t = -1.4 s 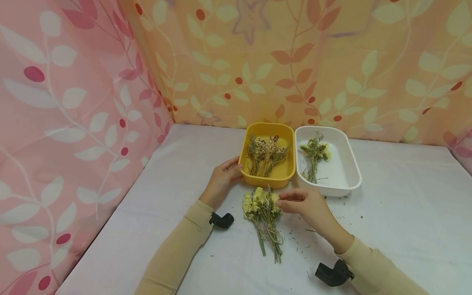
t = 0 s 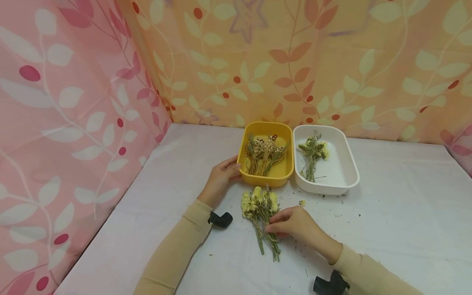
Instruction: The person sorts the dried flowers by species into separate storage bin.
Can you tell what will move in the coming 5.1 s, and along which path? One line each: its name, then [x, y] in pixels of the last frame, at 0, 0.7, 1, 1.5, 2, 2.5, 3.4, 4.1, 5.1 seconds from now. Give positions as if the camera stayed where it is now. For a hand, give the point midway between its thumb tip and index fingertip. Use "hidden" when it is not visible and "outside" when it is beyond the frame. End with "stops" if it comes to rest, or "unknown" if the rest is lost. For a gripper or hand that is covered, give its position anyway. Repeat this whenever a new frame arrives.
pale yellow dried flower bunch: [268, 211] [271, 211] [277, 207] [291, 205] [300, 202] [304, 204] [317, 187] [316, 190] [305, 202]
right hand: [265, 229] [269, 229] [276, 223] [287, 221] [295, 217] [300, 219] [313, 202] [311, 203] [305, 217]

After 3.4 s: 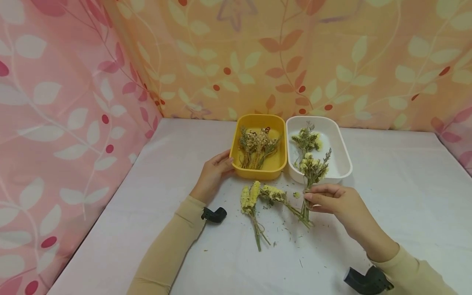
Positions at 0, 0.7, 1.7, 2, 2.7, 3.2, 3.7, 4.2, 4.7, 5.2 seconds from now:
pale yellow dried flower bunch: [310, 180] [309, 183] [299, 196] [303, 186] [316, 155] [324, 141] [322, 145] [317, 148] [312, 150] [311, 150]
right hand: [306, 196] [305, 196] [299, 211] [302, 201] [313, 164] [322, 148] [318, 152] [314, 156] [310, 160] [310, 159]

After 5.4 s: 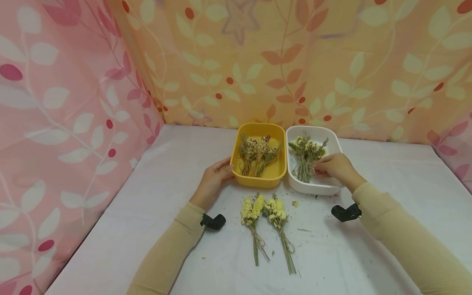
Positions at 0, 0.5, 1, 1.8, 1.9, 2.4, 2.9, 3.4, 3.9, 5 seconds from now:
right hand: [313, 166] [312, 169] [300, 192] [291, 217] [290, 220] [287, 229] [282, 234] [279, 237] [281, 238] [287, 235]

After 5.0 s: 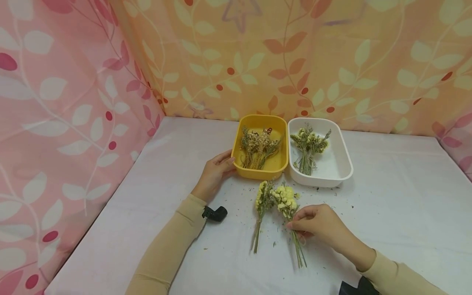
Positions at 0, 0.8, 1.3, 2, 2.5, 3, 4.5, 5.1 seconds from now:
yellow dried flower bunch with twine: [290, 217] [285, 221] [284, 215] [281, 212] [285, 212] [283, 211] [282, 218] [289, 214]
right hand: [288, 228] [285, 232] [283, 226] [280, 222] [284, 223] [282, 222] [282, 227] [287, 220]

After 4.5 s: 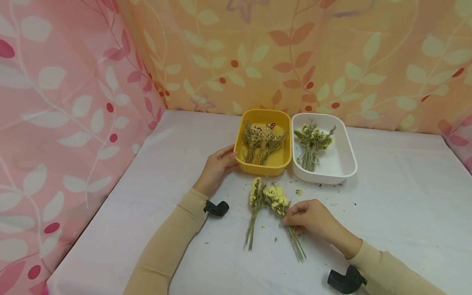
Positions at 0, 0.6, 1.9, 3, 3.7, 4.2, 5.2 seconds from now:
yellow dried flower bunch with twine: [285, 215] [291, 211] [317, 163] [319, 144] [320, 141] [317, 145] [316, 147]
right hand: [284, 224] [290, 217] [313, 171] [316, 146] [317, 142] [316, 146] [320, 148]

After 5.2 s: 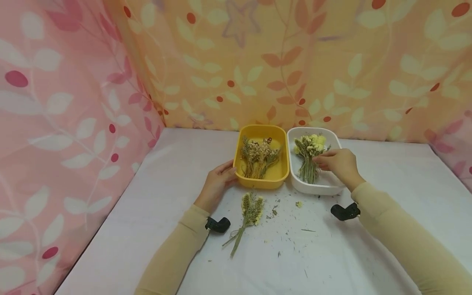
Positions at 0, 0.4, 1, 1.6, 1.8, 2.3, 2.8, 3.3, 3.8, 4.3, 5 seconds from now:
yellow dried flower bunch with twine: [245, 225] [245, 225] [245, 225] [245, 225] [245, 225] [245, 225] [245, 225] [245, 225] [245, 227] [257, 234] [274, 225]
right hand: [315, 158] [308, 161] [294, 188] [275, 217] [267, 224] [251, 236] [245, 234] [237, 233] [237, 235] [252, 247] [273, 242]

